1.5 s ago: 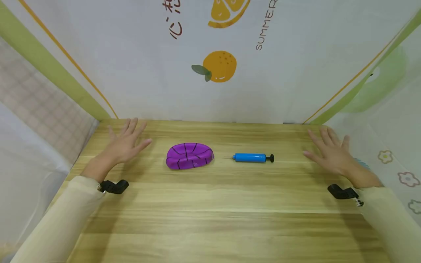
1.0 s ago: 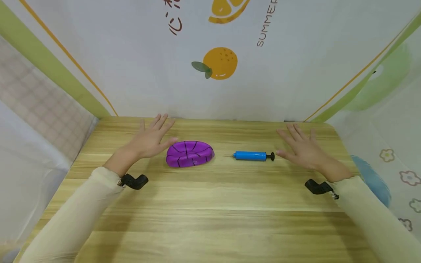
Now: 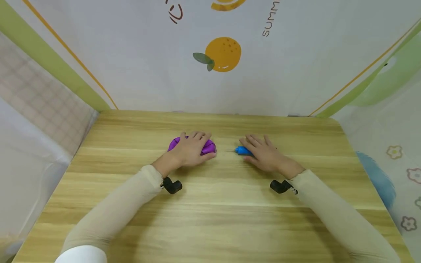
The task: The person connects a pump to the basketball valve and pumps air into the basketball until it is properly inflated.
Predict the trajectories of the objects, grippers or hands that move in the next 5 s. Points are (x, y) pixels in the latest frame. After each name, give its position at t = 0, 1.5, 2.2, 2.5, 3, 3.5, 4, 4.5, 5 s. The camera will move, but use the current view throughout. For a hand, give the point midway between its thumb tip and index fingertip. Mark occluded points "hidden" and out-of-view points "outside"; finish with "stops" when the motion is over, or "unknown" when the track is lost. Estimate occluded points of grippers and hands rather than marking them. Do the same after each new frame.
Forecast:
blue hand pump with black plunger: (253, 151) (260, 146) (255, 146) (253, 147) (252, 146) (251, 145) (252, 146) stops
left hand: (210, 144) (200, 143) (203, 143) (205, 144) (207, 147) (206, 147) (210, 148) (208, 147) (212, 147)

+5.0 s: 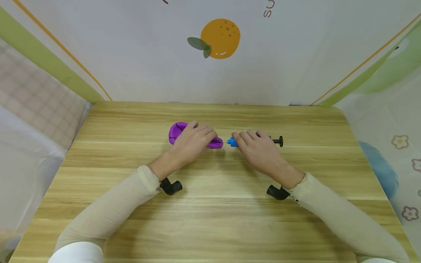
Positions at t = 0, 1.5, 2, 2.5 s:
purple mini basketball: (195, 137) (197, 138) (195, 135) (191, 129)
blue hand pump with black plunger: (253, 142) (249, 144) (246, 141) (242, 138)

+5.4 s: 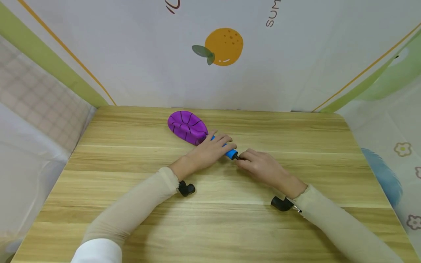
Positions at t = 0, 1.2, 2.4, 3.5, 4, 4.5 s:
right hand: (235, 166) (256, 177) (240, 162) (256, 177) (255, 175) (241, 162)

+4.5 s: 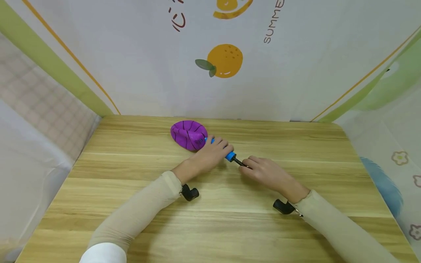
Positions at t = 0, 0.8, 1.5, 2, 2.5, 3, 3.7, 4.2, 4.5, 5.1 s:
right hand: (242, 169) (241, 169) (261, 185) (247, 174) (237, 166) (240, 168) (257, 182) (257, 180) (250, 175) (237, 165)

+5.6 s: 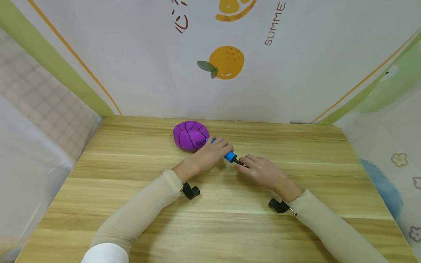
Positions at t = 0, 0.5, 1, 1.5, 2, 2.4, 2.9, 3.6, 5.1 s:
right hand: (237, 166) (250, 177) (260, 185) (246, 172) (236, 165) (240, 169) (255, 182) (248, 177) (251, 184)

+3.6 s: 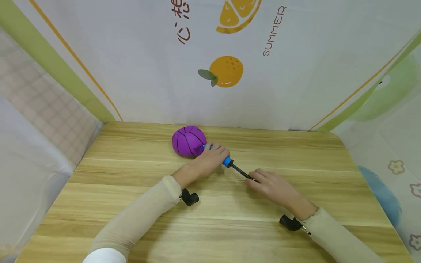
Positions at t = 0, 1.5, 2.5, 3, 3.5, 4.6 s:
right hand: (247, 182) (251, 190) (236, 176) (234, 176) (250, 188) (236, 174)

